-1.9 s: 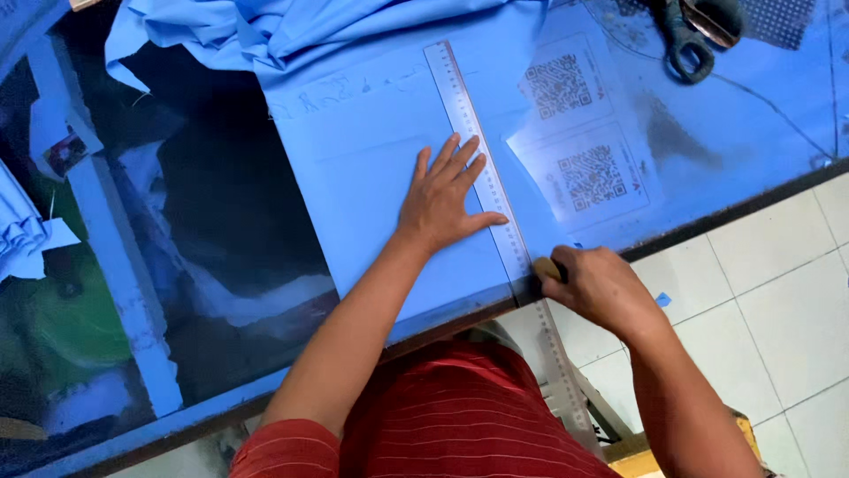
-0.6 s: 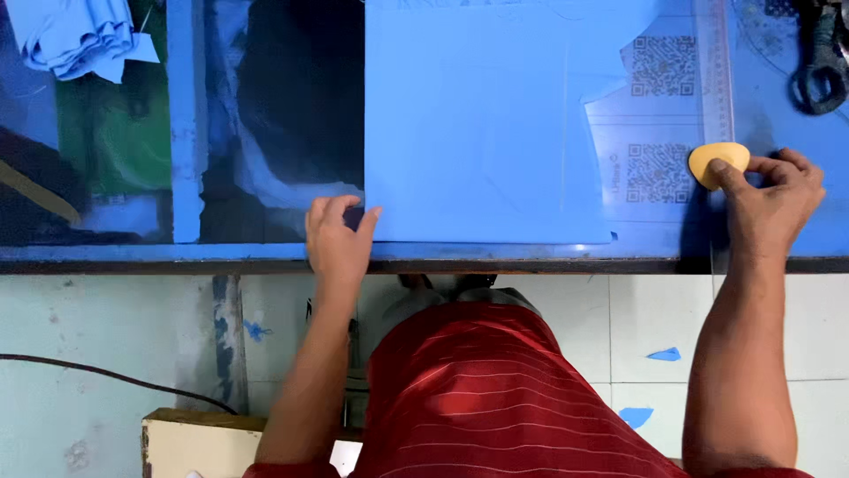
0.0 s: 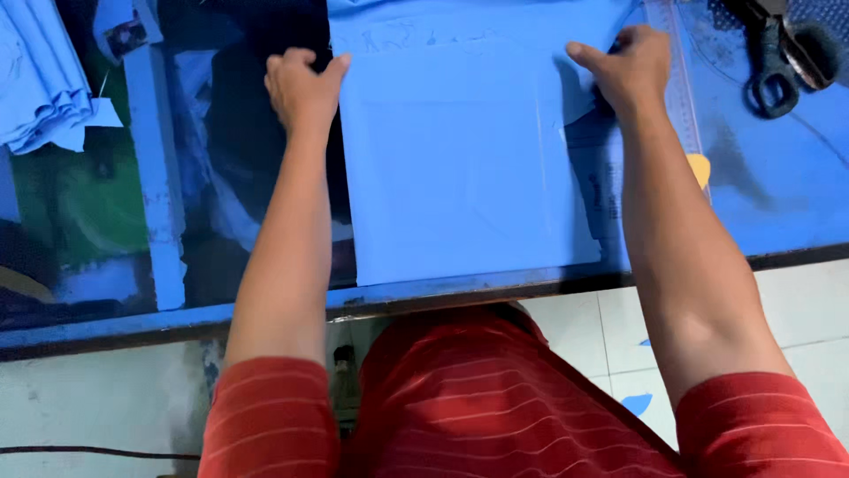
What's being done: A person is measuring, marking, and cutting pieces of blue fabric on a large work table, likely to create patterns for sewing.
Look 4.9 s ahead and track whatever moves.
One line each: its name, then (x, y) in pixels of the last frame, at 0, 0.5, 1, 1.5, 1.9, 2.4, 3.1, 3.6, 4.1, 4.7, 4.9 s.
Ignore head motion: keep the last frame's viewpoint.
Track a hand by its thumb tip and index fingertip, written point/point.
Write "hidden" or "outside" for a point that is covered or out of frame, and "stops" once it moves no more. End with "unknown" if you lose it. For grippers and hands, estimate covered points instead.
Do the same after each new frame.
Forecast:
clear plastic ruler: (683, 106) (683, 106) (683, 106) (683, 106) (683, 106) (683, 106) (718, 162) (738, 227) (407, 188) (347, 268) (340, 274)
yellow tailor's chalk: (695, 170) (695, 170) (695, 170) (695, 170) (695, 170) (693, 171) (724, 215) (773, 385) (530, 299) (607, 279) (624, 282)
left hand: (341, 56)/(310, 57) (348, 56)/(335, 71) (347, 58)/(329, 74) (428, 104)/(412, 50) (431, 105)/(415, 51) (462, 144)/(463, 102) (552, 288)/(559, 265) (534, 258)/(534, 256) (357, 22)/outside (383, 256)/(386, 235) (381, 259)/(385, 239)
right hand: (574, 43)/(615, 56) (557, 47)/(592, 38) (554, 49)/(613, 52) (469, 82)/(503, 20) (522, 63)/(579, 14) (687, 149)/(728, 126) (714, 220)/(723, 211) (782, 381)/(771, 387) (540, 293)/(532, 288) (597, 274)/(594, 265) (621, 275)/(613, 267)

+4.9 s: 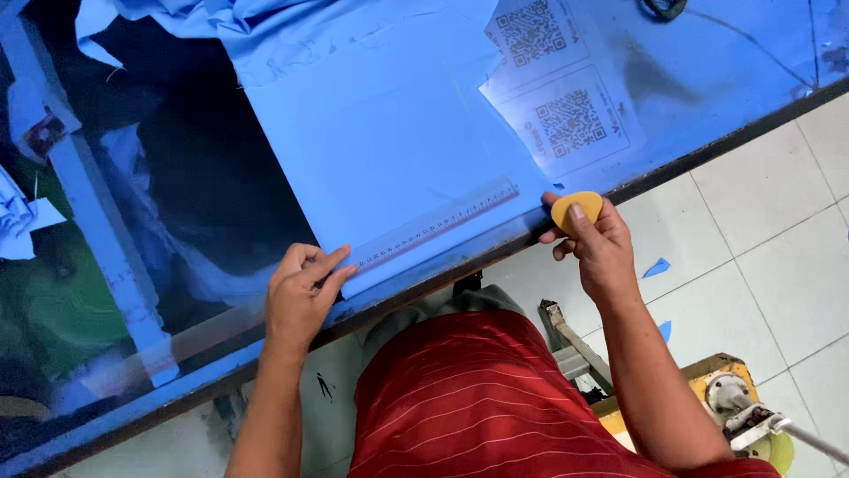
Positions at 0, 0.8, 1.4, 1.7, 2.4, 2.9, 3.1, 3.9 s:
clear plastic ruler: (308, 291) (295, 299) (285, 299) (280, 298) (276, 298) (212, 172) (209, 156) (208, 135)
yellow tailor's chalk: (577, 211) (481, 281) (409, 271) (406, 272) (438, 296) (445, 207) (453, 199) (379, 232)
left hand: (347, 267)/(345, 247) (344, 278)/(340, 259) (342, 277)/(340, 257) (340, 274)/(338, 253) (342, 278)/(339, 255) (271, 147)/(261, 127) (268, 125)/(257, 105) (260, 112)/(256, 93)
right hand: (573, 206)/(566, 203) (483, 269)/(487, 277) (412, 277)/(425, 282) (409, 278)/(421, 279) (438, 308)/(455, 314) (448, 219)/(456, 225) (452, 207)/(464, 217) (387, 236)/(397, 244)

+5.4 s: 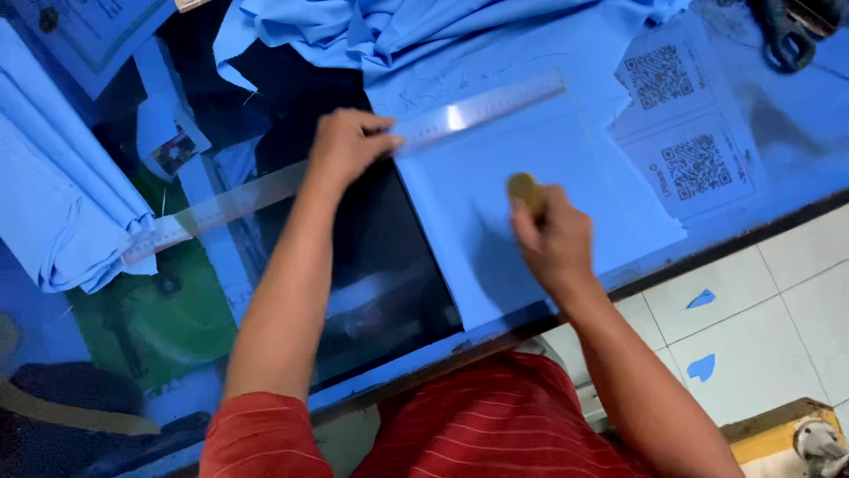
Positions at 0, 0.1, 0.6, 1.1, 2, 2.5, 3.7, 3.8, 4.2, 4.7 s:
clear plastic ruler: (345, 163) (330, 154) (476, 227) (502, 292) (490, 285) (155, 336) (246, 226) (242, 228) (220, 230) (269, 276)
yellow tailor's chalk: (525, 193) (586, 216) (580, 328) (557, 359) (559, 371) (499, 341) (426, 191) (427, 193) (429, 194) (542, 228)
left hand: (394, 138)/(391, 118) (394, 112)/(388, 84) (473, 224)/(459, 209) (471, 238)/(461, 190) (484, 234)/(453, 177) (103, 195)/(149, 119) (369, 182)/(373, 157) (369, 182)/(372, 159) (368, 180)/(372, 159) (391, 227)/(391, 197)
right hand: (513, 206)/(533, 211) (565, 222)/(567, 224) (578, 340)/(567, 313) (555, 368)/(549, 351) (558, 369)/(550, 364) (495, 355)/(486, 340) (426, 198)/(437, 151) (426, 199)/(435, 155) (429, 201)/(437, 161) (534, 234)/(535, 228)

